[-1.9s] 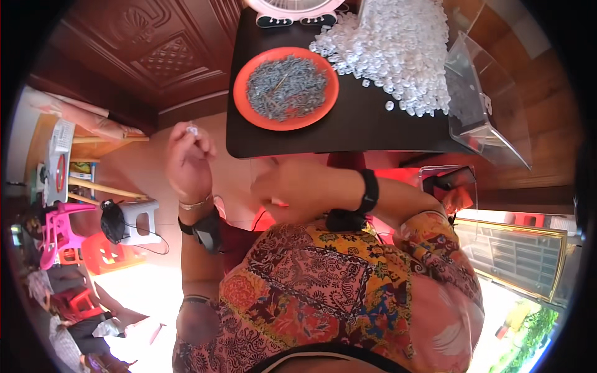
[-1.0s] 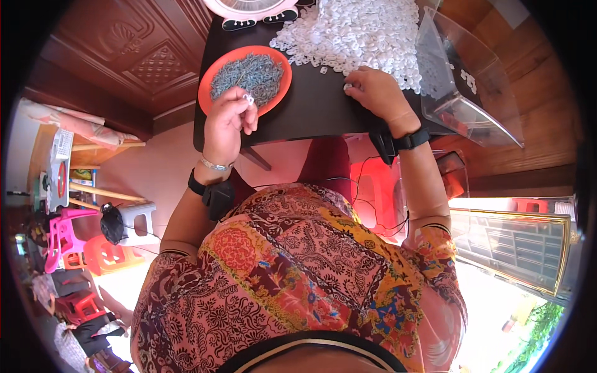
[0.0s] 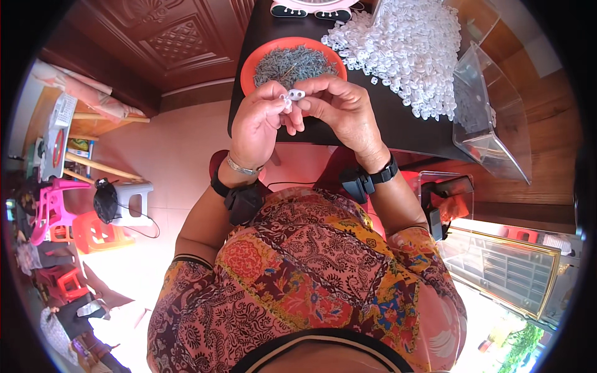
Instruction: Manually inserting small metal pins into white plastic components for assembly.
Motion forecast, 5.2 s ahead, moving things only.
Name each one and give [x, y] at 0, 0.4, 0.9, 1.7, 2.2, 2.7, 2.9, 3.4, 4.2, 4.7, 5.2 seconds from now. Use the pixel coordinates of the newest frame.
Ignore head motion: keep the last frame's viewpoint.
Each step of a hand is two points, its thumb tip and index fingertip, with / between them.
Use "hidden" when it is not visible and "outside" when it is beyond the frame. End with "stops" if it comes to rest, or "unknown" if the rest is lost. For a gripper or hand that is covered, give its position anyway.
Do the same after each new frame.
white plastic plunger insert: [286, 101] [287, 105] [285, 101] [289, 105] [286, 111] [290, 108] [289, 111] [286, 116] [303, 113] [306, 116] [306, 123]
white plastic two-hole housing: [297, 94] [296, 96] [296, 87] [290, 98] [286, 99] [291, 103] [291, 105] [287, 110] [305, 110] [306, 112] [307, 121]
left hand: [278, 98]/[287, 107] [278, 101]/[286, 111] [279, 101]/[280, 111] [285, 109]/[282, 116] [281, 100]/[289, 111] [279, 97]/[290, 110] [279, 100]/[288, 111] [276, 105]/[284, 117] [289, 103]/[299, 116] [293, 105]/[305, 117] [294, 111]/[305, 122]
right hand: [306, 100]/[299, 93] [303, 100]/[301, 101] [304, 84]/[299, 95] [296, 100]/[297, 106] [292, 106]/[296, 96] [287, 118]/[286, 96] [285, 123]/[286, 97] [280, 125]/[279, 105] [298, 120]/[300, 107] [301, 122]/[306, 113] [305, 127]/[314, 120]

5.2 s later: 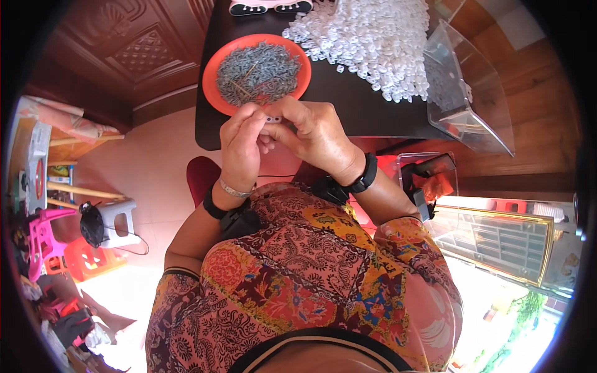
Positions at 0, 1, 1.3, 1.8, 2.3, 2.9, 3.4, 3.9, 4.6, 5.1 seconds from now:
white plastic plunger insert: hidden hidden [337, 64] [266, 116] [255, 119] [257, 117] [243, 120] [240, 119] stops
left hand: [259, 110]/[271, 119] [246, 115]/[260, 120] [255, 115]/[267, 121] [273, 123]/[276, 127] [260, 123]/[266, 125] [264, 126]/[261, 123] [243, 127]/[245, 138] [240, 125]/[241, 139] [241, 123]/[246, 135] [243, 121]/[246, 133]
right hand: [272, 125]/[279, 116] [343, 69]/[347, 68] [340, 65]/[343, 63] [276, 111]/[270, 108] [263, 115]/[257, 110] [265, 114]/[260, 106] [280, 73]/[277, 67] [276, 74]/[278, 70] [266, 88]/[268, 82] [267, 73]/[263, 66]

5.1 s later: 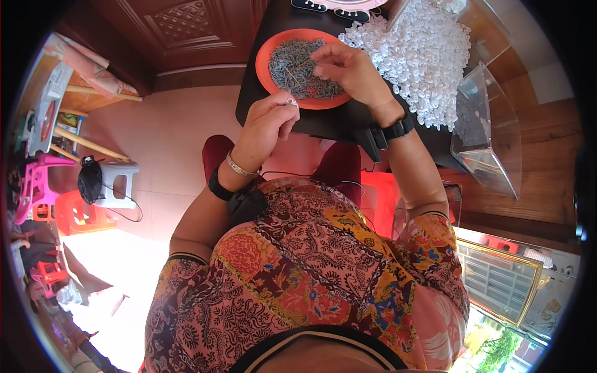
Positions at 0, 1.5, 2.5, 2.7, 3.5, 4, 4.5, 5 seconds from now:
white plastic plunger insert: [292, 103] [312, 69] [310, 81] [310, 82] [294, 85] [299, 91] [304, 95] [312, 97]
small metal spring pin: [312, 62] [323, 62] [314, 76] [314, 78] hidden hidden hidden hidden
white plastic two-hole housing: hidden hidden hidden hidden hidden hidden [373, 85] [356, 83]
left hand: [292, 109]/[291, 121] [312, 72]/[313, 88] [312, 85]/[310, 101] [312, 87]/[309, 102] [294, 87]/[297, 103] [298, 92]/[299, 110] [302, 97]/[303, 115] [313, 101]/[314, 117]
right hand: [320, 70]/[317, 62] [332, 58]/[331, 49] [323, 72]/[325, 65] [320, 74]/[323, 68] [377, 59]/[375, 54] [393, 88]/[397, 87] [377, 90]/[377, 88] [363, 84]/[356, 77]

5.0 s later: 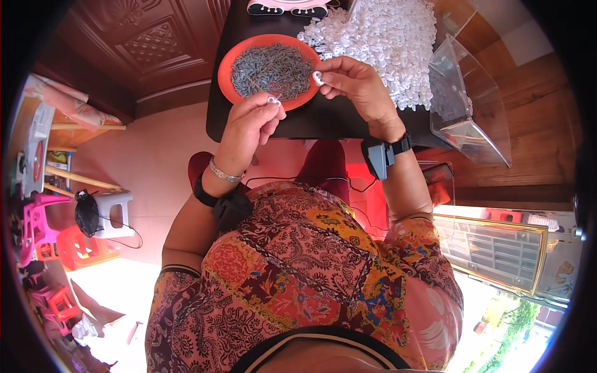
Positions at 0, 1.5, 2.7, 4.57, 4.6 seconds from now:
white plastic two-hole housing: [318, 78] [276, 97] [272, 107] hidden hidden
left hand: [274, 105]/[279, 120] [273, 103]/[283, 116] [255, 102]/[276, 115] [260, 112]/[277, 125] [261, 111]/[278, 124]
right hand: [325, 78]/[317, 73] [279, 118]/[276, 95] [268, 120]/[268, 101] [344, 62]/[346, 59] [344, 61]/[346, 58]

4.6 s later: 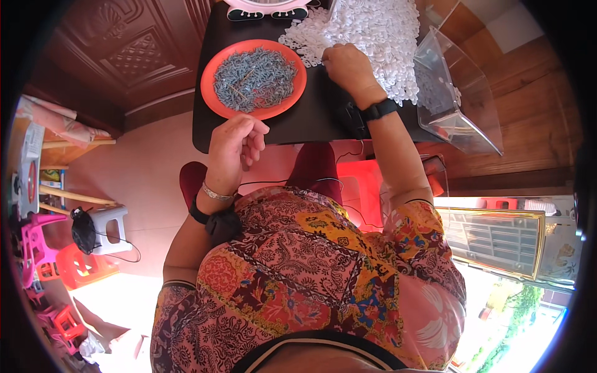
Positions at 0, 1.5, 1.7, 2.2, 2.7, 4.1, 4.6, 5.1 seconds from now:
white plastic plunger insert: hidden [242, 117] [238, 121] [236, 129] [241, 127] [244, 105] stops
left hand: [244, 120]/[262, 131] [238, 118]/[250, 121] [232, 119]/[245, 125] [228, 124]/[237, 135] [236, 122]/[243, 136] [242, 107]/[247, 117] [246, 111]/[250, 121] [241, 111]/[246, 121]
right hand: [326, 61]/[328, 58] [252, 120]/[249, 115] [250, 119]/[247, 115] [264, 86]/[264, 82] [262, 99]/[263, 94] [251, 99]/[251, 100] [253, 105]/[258, 104] [330, 56]/[332, 50]

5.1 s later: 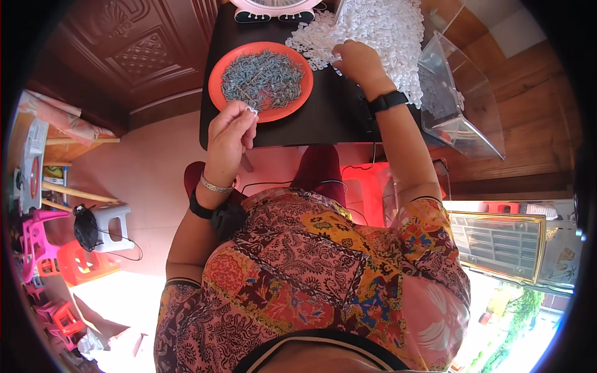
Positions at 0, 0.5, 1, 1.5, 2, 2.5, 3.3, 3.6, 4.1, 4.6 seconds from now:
white plastic plunger insert: [252, 110] [252, 110] [250, 103] [251, 105] [255, 110] [256, 112] [257, 117] [259, 116] [257, 122] [261, 123]
white plastic two-hole housing: [337, 57] [325, 47] [262, 105] [260, 104] [262, 100] [261, 102] [258, 110] [259, 109] [257, 117] [261, 120]
right hand: [337, 59]/[339, 53] [333, 50]/[332, 49] [269, 104]/[260, 98] [268, 103]/[260, 98] [269, 92]/[263, 92] [267, 97]/[262, 95] [261, 124]/[256, 106] [261, 125]/[253, 109] [254, 133]/[252, 112] [255, 132]/[257, 121]

